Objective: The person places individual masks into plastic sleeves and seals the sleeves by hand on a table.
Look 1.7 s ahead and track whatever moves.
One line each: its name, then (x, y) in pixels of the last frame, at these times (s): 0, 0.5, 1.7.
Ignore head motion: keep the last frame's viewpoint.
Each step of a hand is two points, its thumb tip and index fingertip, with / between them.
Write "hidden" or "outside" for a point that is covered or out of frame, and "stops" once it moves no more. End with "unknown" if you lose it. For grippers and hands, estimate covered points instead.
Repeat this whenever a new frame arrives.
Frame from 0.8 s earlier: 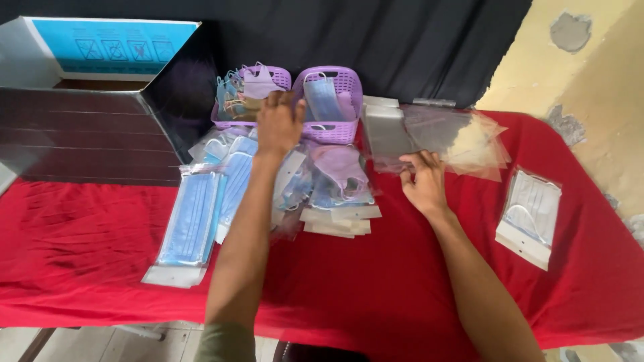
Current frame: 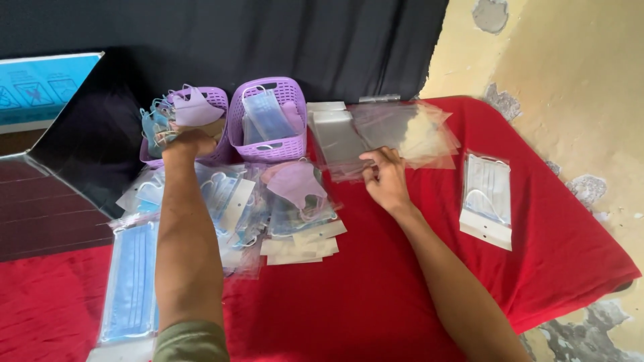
beige face mask: (206, 131) (196, 102) (338, 189)
clear plastic sleeve: (342, 144) (344, 143) (325, 125)
left hand: (215, 145)/(202, 147) (204, 121)/(187, 115) (328, 172)/(331, 173)
right hand: (369, 168)/(361, 160) (380, 167)/(380, 150) (383, 143)/(355, 136)

